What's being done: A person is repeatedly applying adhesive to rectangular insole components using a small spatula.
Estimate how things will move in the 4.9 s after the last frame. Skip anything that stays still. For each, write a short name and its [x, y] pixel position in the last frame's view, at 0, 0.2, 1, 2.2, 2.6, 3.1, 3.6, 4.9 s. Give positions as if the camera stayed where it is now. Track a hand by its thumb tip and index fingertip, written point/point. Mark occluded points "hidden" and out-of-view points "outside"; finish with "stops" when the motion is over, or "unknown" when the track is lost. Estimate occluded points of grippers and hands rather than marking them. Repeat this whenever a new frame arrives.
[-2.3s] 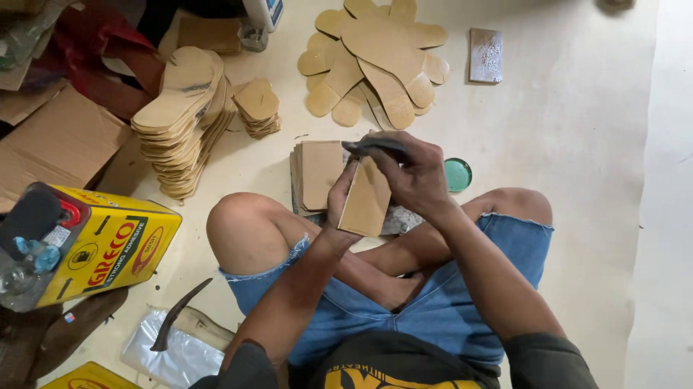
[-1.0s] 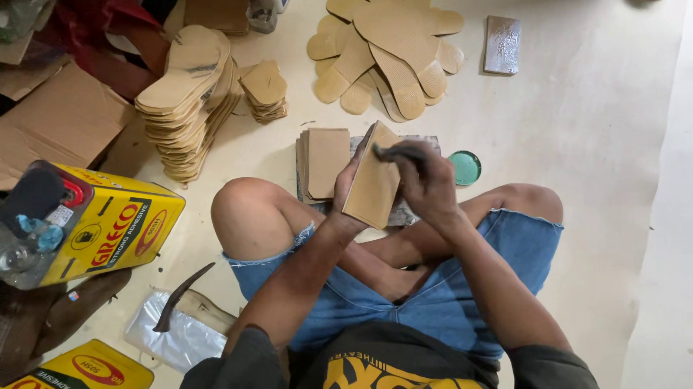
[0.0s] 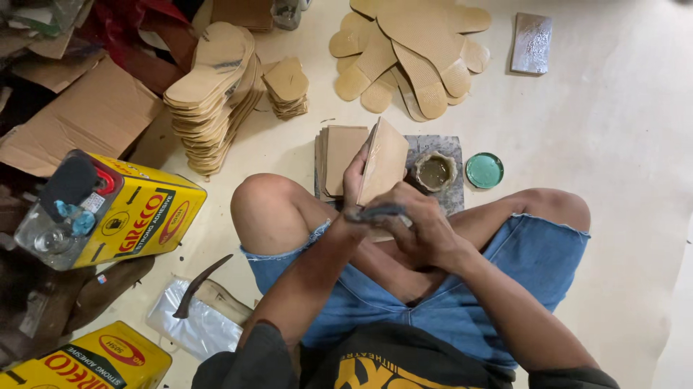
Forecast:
small black spatula: [377, 213] [427, 131] [389, 210] [413, 193] [473, 130] [457, 157] [485, 132] [506, 122]
tan rectangular insole piece: [383, 162] [390, 175] [375, 162] [376, 165] [384, 173] [380, 170] [385, 181] [355, 148]
left hand: [377, 149]/[396, 152] [379, 143]/[394, 126] [364, 143]/[383, 141] [364, 139]/[398, 136] [376, 147]/[404, 149] [377, 142]/[399, 147] [377, 149]/[405, 151] [338, 129]/[360, 118]
right hand: [370, 213]/[366, 206] [430, 133]/[425, 127] [389, 218]/[383, 209] [409, 194]/[408, 184] [475, 128]/[474, 119] [459, 160]/[456, 147] [491, 130]/[486, 124] [510, 120]/[508, 112]

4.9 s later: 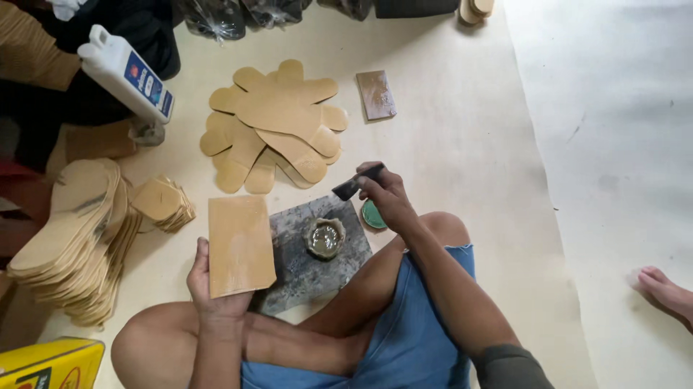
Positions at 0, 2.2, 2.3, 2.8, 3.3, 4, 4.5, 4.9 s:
small black spatula: [358, 180] [371, 163] [366, 172] [362, 184] [357, 176] [355, 175] [346, 188] [235, 235]
tan rectangular insole piece: [240, 244] [400, 100] stops
tan rectangular insole piece: [238, 246] [238, 246] [238, 246] [238, 246] [238, 246] [209, 256] [194, 278] [218, 310]
left hand: [205, 241]/[228, 221] [229, 323]/[349, 334] [296, 303]/[340, 290] outside/[347, 388] [270, 302]/[257, 286] [218, 259]/[171, 253] [120, 294]/[187, 244] [142, 326]/[194, 281]
right hand: [360, 178]/[358, 172] [369, 165]/[370, 166] [360, 172]/[361, 172] [360, 183]/[363, 184] [360, 180]/[361, 181] [358, 174]/[361, 177] [346, 193]/[342, 185] [239, 243]/[224, 219]

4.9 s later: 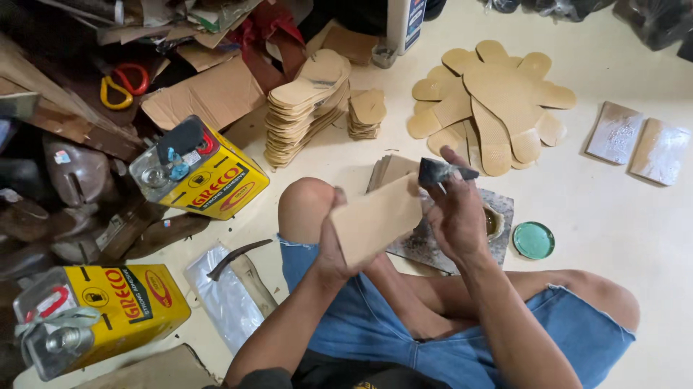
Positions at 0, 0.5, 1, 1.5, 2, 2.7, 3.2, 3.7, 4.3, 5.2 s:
small black spatula: [446, 172] [415, 167] [421, 177] [501, 219] [507, 221] [473, 213] [435, 209] [429, 217] [444, 187] [420, 211]
tan rectangular insole piece: [377, 219] [393, 177] [387, 177] [385, 184] [390, 190] [413, 212] [410, 214] [403, 206] [397, 203] [391, 190]
left hand: [333, 191]/[379, 186] [377, 159]/[399, 156] [369, 157]/[394, 149] [370, 162]/[397, 159] [381, 162]/[409, 162] [385, 176]/[429, 181] [383, 176]/[432, 182] [376, 167]/[428, 180] [375, 165]/[424, 179] [360, 159]/[410, 161]
right hand: [449, 179]/[443, 155] [412, 171]/[414, 157] [407, 189]/[401, 188] [495, 225]/[493, 219] [504, 221]/[505, 221] [474, 216]/[463, 213] [434, 211]/[434, 205] [426, 216]/[426, 209] [440, 189]/[443, 180] [416, 209]/[417, 199]

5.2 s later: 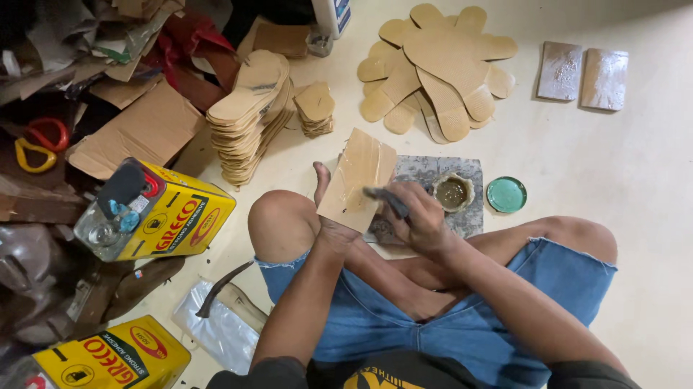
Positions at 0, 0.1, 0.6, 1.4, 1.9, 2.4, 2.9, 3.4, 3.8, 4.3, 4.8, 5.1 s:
small black spatula: [388, 199] [401, 163] [406, 162] [404, 158] [387, 161] [378, 192] [368, 212] [371, 221] [412, 153] [404, 194] [384, 213] [383, 214]
tan rectangular insole piece: [357, 180] [359, 184] [362, 184] [366, 183] [365, 186] [372, 185] [372, 180] [369, 179] [373, 190] [361, 182] [349, 179] [349, 176]
left hand: [316, 159]/[367, 149] [321, 162]/[370, 155] [323, 164]/[366, 155] [338, 158]/[370, 149] [353, 166]/[375, 156] [355, 167]/[377, 159] [351, 166]/[379, 162] [344, 158]/[380, 158] [341, 157]/[388, 156] [324, 162]/[363, 152] [317, 168]/[353, 154] [317, 166]/[349, 150]
right hand: [383, 197]/[382, 187] [400, 166]/[398, 159] [406, 165]/[405, 155] [409, 157]/[407, 160] [390, 160]/[388, 154] [377, 191]/[373, 185] [372, 209]/[367, 201] [380, 213]/[371, 208] [414, 152]/[409, 145] [405, 195]/[403, 190] [384, 207]/[381, 204] [380, 210]/[379, 207]

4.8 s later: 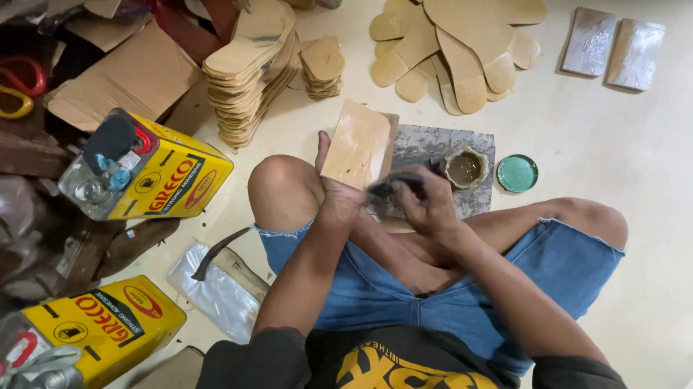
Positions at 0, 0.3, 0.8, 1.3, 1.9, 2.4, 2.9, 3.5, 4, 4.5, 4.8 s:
small black spatula: [394, 183] [394, 184] [381, 181] [409, 123] [488, 143] [479, 160] [474, 176] [411, 163] [420, 156] [402, 173] [367, 218]
tan rectangular insole piece: [356, 145] [357, 141] [355, 140] [365, 144] [360, 146] [360, 146] [379, 152] stops
left hand: [323, 130]/[362, 117] [323, 128]/[358, 113] [327, 129]/[348, 113] [343, 124]/[367, 111] [337, 131]/[361, 122] [335, 132]/[357, 125] [357, 124]/[388, 115] [364, 143]/[380, 127] [362, 136]/[392, 129] [369, 134]/[393, 129] [366, 138]/[386, 133]
right hand: [396, 176]/[391, 173] [391, 179]/[390, 175] [385, 174]/[379, 171] [409, 126]/[402, 129] [485, 143]/[482, 152] [477, 158]/[474, 156] [469, 172]/[463, 184] [411, 167]/[405, 160] [418, 162]/[412, 159] [396, 177]/[391, 172] [372, 203]/[362, 203]

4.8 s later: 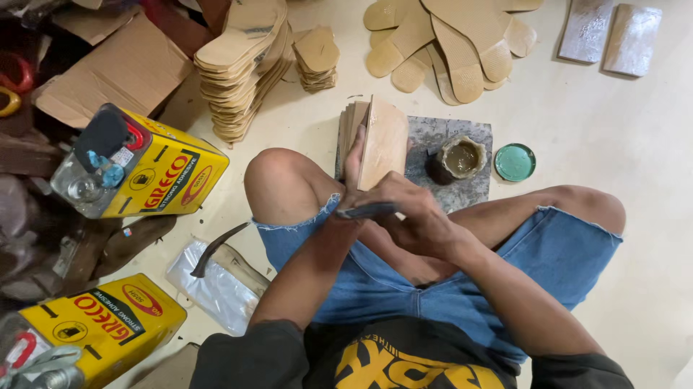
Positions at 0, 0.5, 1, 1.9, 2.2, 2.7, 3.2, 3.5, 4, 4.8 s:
small black spatula: [368, 210] [369, 196] [402, 153] [398, 160] [434, 104] [414, 145] [477, 152] [499, 153] [482, 138] [450, 121]
tan rectangular insole piece: [383, 144] [377, 140] [387, 150] [389, 150] [399, 160] [387, 153] [389, 145] [385, 148] [399, 161] [388, 163]
left hand: [365, 129]/[385, 124] [353, 127]/[368, 111] [367, 131]/[392, 123] [369, 133]/[394, 123] [386, 122]/[416, 123] [370, 133]/[395, 126] [365, 122]/[403, 122] [362, 125]/[402, 127] [385, 131]/[417, 133] [376, 136]/[407, 134]
right hand: [373, 194]/[363, 195] [376, 187]/[372, 185] [395, 159]/[389, 157] [395, 155]/[388, 151] [439, 95]/[439, 88] [405, 146]/[398, 141] [483, 149]/[476, 147] [499, 151]/[500, 142] [479, 138]/[470, 139] [448, 121]/[440, 110]

